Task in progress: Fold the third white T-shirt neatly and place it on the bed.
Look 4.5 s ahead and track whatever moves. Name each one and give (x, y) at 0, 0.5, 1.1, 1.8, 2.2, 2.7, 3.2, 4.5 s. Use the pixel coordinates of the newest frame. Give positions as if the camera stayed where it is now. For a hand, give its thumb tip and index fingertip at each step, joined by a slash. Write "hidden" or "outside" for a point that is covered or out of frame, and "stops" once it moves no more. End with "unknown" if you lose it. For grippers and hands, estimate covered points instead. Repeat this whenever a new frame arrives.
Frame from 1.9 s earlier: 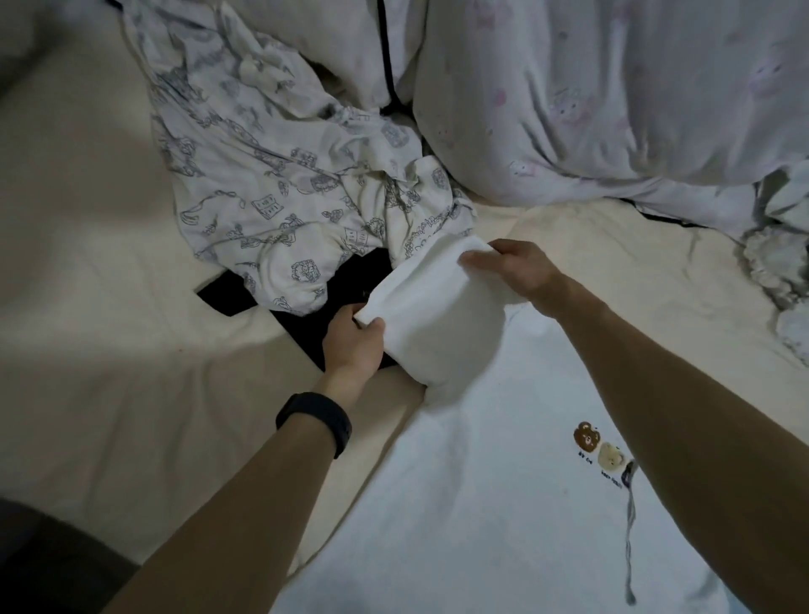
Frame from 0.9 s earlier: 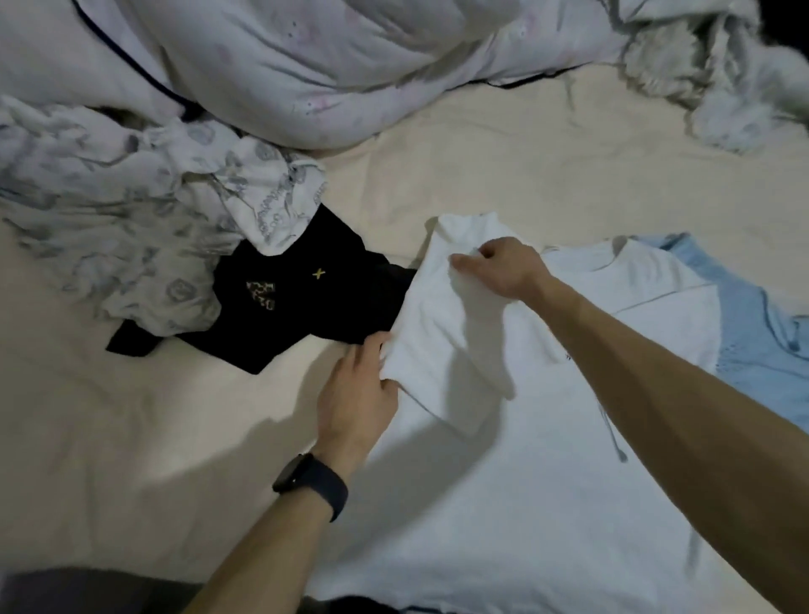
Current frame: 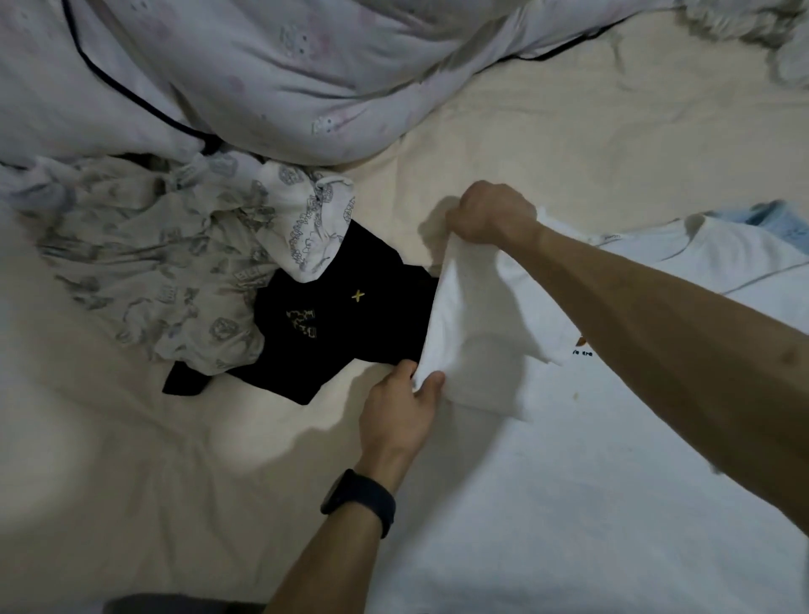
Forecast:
white T-shirt with bear print: (607, 449) (600, 456) (609, 442) (616, 450) (600, 447) (592, 434) (625, 507) outside
left hand: (436, 368)/(422, 372) (500, 339)/(495, 290) (533, 409)/(539, 350) (528, 408)/(544, 370) (523, 424)/(514, 367) (433, 559)/(375, 532) outside outside
right hand: (451, 209)/(469, 209) (561, 317)/(580, 292) (670, 383)/(709, 344) (592, 301)/(616, 271) (560, 458)/(578, 410) outside outside outside

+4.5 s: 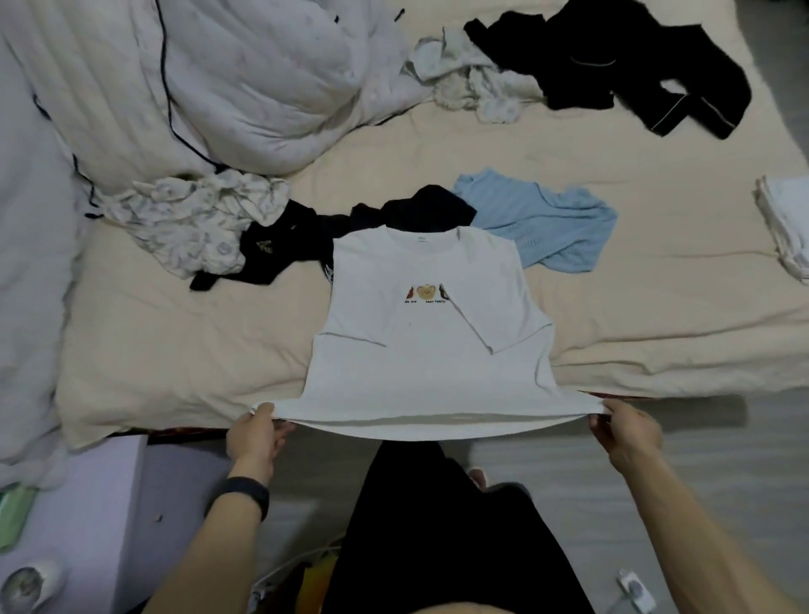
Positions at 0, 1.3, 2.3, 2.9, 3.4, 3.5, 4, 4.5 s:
white T-shirt with bear print: (427, 342) (432, 281) (431, 276) (428, 273) (427, 281) (428, 283) (427, 284) (428, 290)
left hand: (270, 405)/(274, 406) (326, 232)/(314, 241) (316, 221)/(309, 233) (315, 219)/(310, 229) (318, 315)/(295, 335) (319, 329)/(310, 360) (296, 332)/(299, 345) (390, 316)/(374, 296)
right hand: (602, 401)/(601, 403) (533, 240)/(544, 254) (534, 215)/(538, 233) (539, 217)/(540, 232) (526, 303)/(547, 323) (526, 313)/(540, 337) (550, 320)/(551, 325) (458, 307)/(479, 292)

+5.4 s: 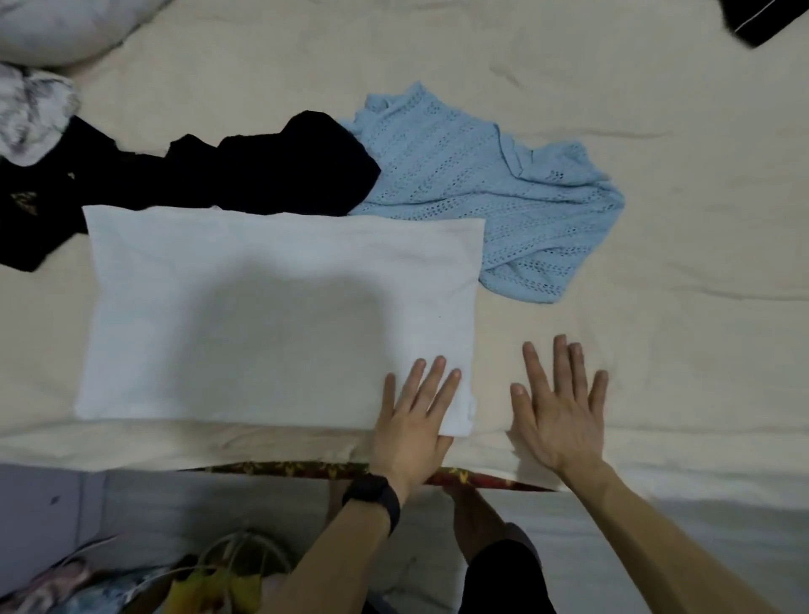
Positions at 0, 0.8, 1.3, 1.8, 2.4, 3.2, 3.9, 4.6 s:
white T-shirt with bear print: (281, 319) (271, 314) (253, 317) (160, 323) (122, 308) (131, 308) (164, 311) (172, 334)
left hand: (449, 428)/(448, 369) (406, 411)/(410, 406) (383, 416)/(383, 411) (135, 403)/(129, 396) (50, 403)/(73, 400) (88, 399)/(84, 404) (89, 405)/(83, 406) (77, 417)/(97, 416)
right hand: (521, 387)/(534, 347) (435, 256)/(456, 279) (432, 275)/(438, 258) (225, 245)/(229, 240) (100, 258)/(97, 245) (69, 228)/(88, 201) (124, 294)/(164, 268) (241, 425)/(255, 435)

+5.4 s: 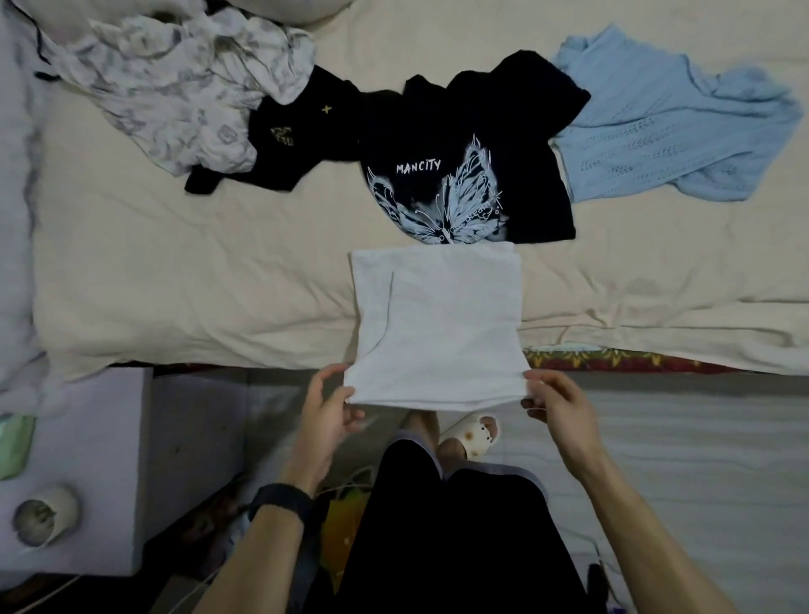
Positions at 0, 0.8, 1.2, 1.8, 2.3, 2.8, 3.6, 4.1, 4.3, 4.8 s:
white T-shirt with bear print: (437, 327) (427, 266) (434, 264) (439, 267) (438, 267) (434, 267) (504, 243) hidden hidden hidden
left hand: (349, 390)/(350, 370) (357, 258)/(354, 268) (358, 252)/(354, 267) (369, 254)/(355, 254) (419, 286)/(415, 251) (369, 264)/(359, 277) (413, 220)/(405, 215) unknown
right hand: (530, 387)/(523, 380) (494, 249)/(505, 268) (510, 286)/(509, 310) (503, 289)/(518, 301) (459, 272)/(477, 241) (503, 269)/(518, 279) (583, 261)/(583, 257) unknown

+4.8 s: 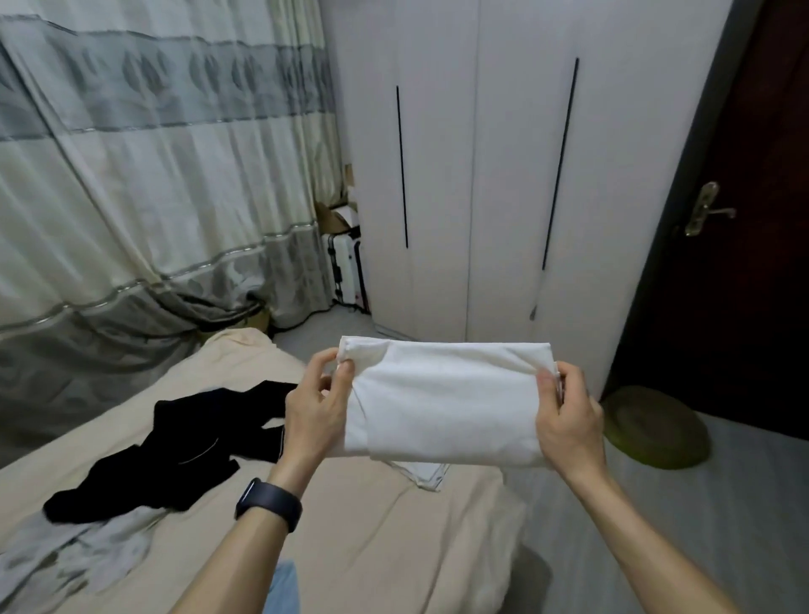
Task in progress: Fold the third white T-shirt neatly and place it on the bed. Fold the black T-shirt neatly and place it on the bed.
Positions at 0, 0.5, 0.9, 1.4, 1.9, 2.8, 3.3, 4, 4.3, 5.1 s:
white T-shirt with bear print: (446, 400) (432, 392) (421, 450) (415, 444) (416, 445) (412, 445) (392, 436) stops
left hand: (345, 362)/(345, 355) (377, 357)/(374, 358) (379, 410)/(374, 416) (384, 407)/(381, 410) (389, 410)/(382, 406) (414, 438)/(411, 422) (370, 462)/(363, 450) outside outside outside
right hand: (545, 368)/(545, 373) (497, 376)/(499, 382) (469, 437)/(473, 445) (452, 439)/(454, 446) (450, 450)/(460, 452) (420, 448)/(432, 437) (404, 431)/(395, 428) outside outside outside

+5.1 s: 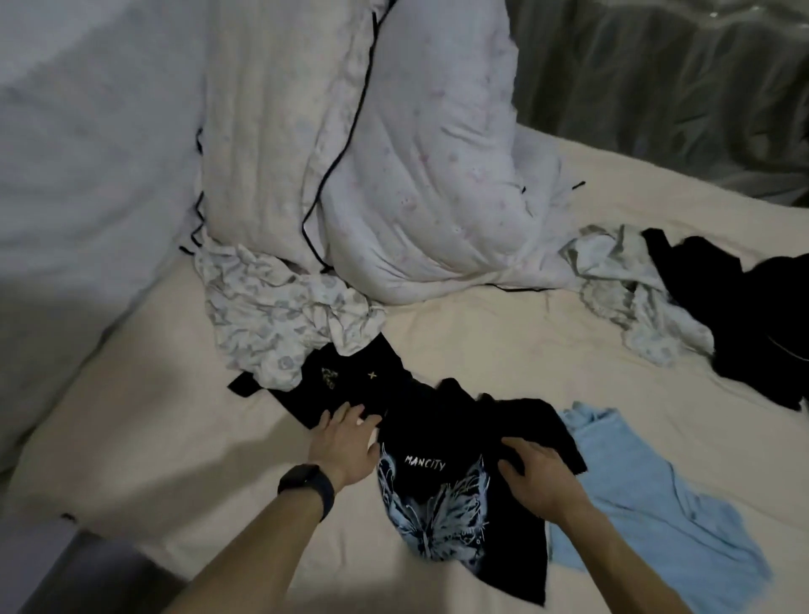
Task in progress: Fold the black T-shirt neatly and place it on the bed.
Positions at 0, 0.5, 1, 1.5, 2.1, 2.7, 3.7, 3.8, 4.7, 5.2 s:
black T-shirt with butterfly print: (468, 481) (462, 481) (482, 462) (734, 477) outside hidden hidden hidden hidden outside
left hand: (379, 440)/(379, 412) (361, 474)/(353, 430) (375, 415)/(368, 401) (790, 436)/(747, 343) unknown
right hand: (501, 460)/(505, 438) (451, 424)/(471, 404) (538, 443)/(539, 425) outside outside unknown

